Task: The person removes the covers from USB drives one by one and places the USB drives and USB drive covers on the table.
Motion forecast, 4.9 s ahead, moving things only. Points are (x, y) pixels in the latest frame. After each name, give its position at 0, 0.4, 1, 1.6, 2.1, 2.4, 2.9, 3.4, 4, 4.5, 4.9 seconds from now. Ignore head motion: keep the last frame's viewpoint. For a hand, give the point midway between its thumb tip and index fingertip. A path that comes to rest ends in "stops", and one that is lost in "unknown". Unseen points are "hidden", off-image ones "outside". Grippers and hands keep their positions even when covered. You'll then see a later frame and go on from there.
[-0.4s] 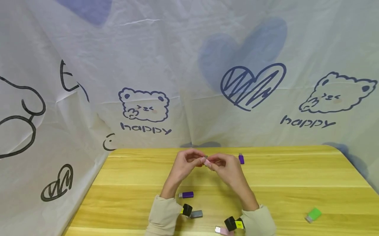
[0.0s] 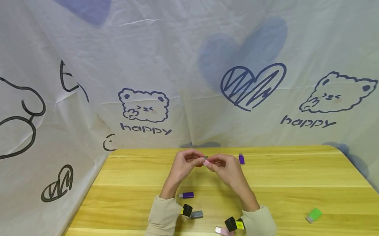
pink USB drive: (207, 163) (206, 163) (209, 164) (224, 159) (219, 162) (208, 163) (194, 159) (188, 160) (188, 162) stops
clear USB cover: (204, 159) (203, 160) (196, 157) (193, 157) hidden hidden hidden hidden hidden hidden hidden
left hand: (202, 156) (202, 156) (194, 153) (191, 154) (189, 154) (186, 154) (182, 154) (175, 153) (172, 154) (176, 158) (180, 160)
right hand: (204, 160) (203, 161) (207, 162) (220, 157) (216, 159) (206, 158) (192, 154) (188, 156) (187, 158) (198, 161) (218, 169)

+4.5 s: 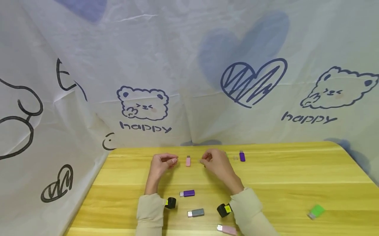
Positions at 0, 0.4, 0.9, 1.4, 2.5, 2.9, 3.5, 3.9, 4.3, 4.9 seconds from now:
green USB drive: (316, 212) (316, 212) (316, 212) (316, 212) (316, 212) (316, 212) (318, 213) (317, 215) (311, 202) (278, 173)
clear USB cover: (311, 216) (311, 216) (311, 216) (311, 216) (311, 216) (311, 216) (311, 216) (310, 215) (305, 201) (272, 171)
left hand: (176, 157) (180, 159) (180, 160) (180, 158) (182, 150) (182, 151) (182, 150) (183, 151) (184, 151) (186, 151)
right hand: (199, 159) (218, 167) (245, 164) (253, 164) (289, 188) (300, 203) (303, 211) (305, 211) (299, 197) (267, 170)

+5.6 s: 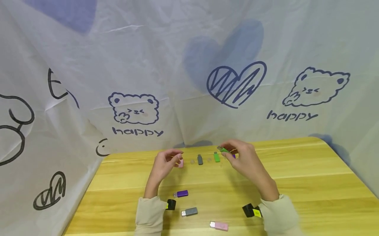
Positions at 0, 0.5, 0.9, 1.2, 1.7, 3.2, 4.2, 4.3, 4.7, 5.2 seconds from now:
green USB drive: (223, 150) (216, 150) (211, 151) (206, 153) (203, 156) (209, 158) (239, 168) stops
clear USB cover: (219, 147) (213, 147) (209, 148) (205, 150) (201, 152) (190, 150) (195, 155) (196, 155) hidden hidden
left hand: (181, 152) (186, 152) (192, 151) (198, 150) (199, 149) (188, 146) (194, 151) (194, 151) (195, 152) (208, 159)
right hand: (218, 149) (212, 149) (209, 150) (206, 152) (202, 153) (208, 156) (236, 164) stops

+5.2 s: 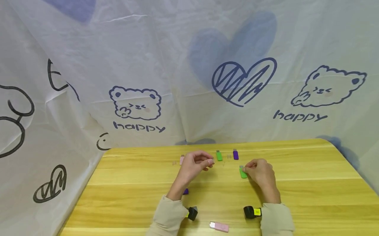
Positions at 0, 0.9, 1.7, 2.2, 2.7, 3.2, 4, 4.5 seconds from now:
left hand: (211, 159) (234, 168) (225, 159) (203, 153) (191, 151) (186, 151) stops
right hand: (240, 166) (253, 162) (250, 162) (244, 158) (229, 159) (212, 190) (211, 219) (212, 219)

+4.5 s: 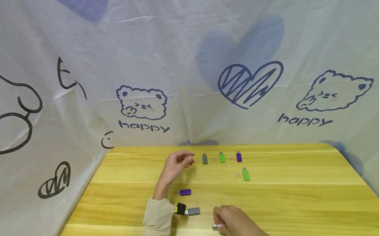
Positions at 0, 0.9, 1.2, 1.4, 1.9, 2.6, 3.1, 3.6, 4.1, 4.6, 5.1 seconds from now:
pink USB drive: (220, 227) (218, 170) (217, 160) (216, 160) (213, 161) (211, 162) (213, 162) (227, 157) (227, 171) (226, 175) (228, 176)
clear USB cover: (214, 227) (214, 168) (213, 157) (212, 157) (210, 158) (208, 158) (208, 156) (193, 151) (197, 155) hidden hidden
left hand: (191, 154) (194, 154) (197, 153) (201, 153) (207, 154) (205, 154) (204, 151) (190, 148) (195, 151) (198, 155) (205, 162)
right hand: (215, 221) (213, 167) (212, 158) (211, 158) (209, 158) (207, 159) (210, 160) (223, 154) (224, 166) (223, 171) (226, 167)

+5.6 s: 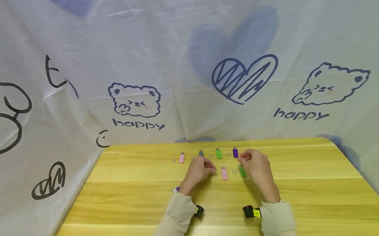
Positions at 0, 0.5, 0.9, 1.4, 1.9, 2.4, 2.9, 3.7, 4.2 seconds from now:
gray USB drive: (189, 208) (189, 208) (189, 208) (189, 208) (189, 208) (185, 209) (185, 209) (204, 172) (209, 161)
left hand: (212, 167) (214, 170) (208, 164) (186, 152) (173, 150) (172, 149) (173, 148) (186, 150) (199, 156)
right hand: (235, 157) (238, 157) (236, 157) (218, 159) (191, 185) (183, 204) (186, 204) (203, 171) (208, 159)

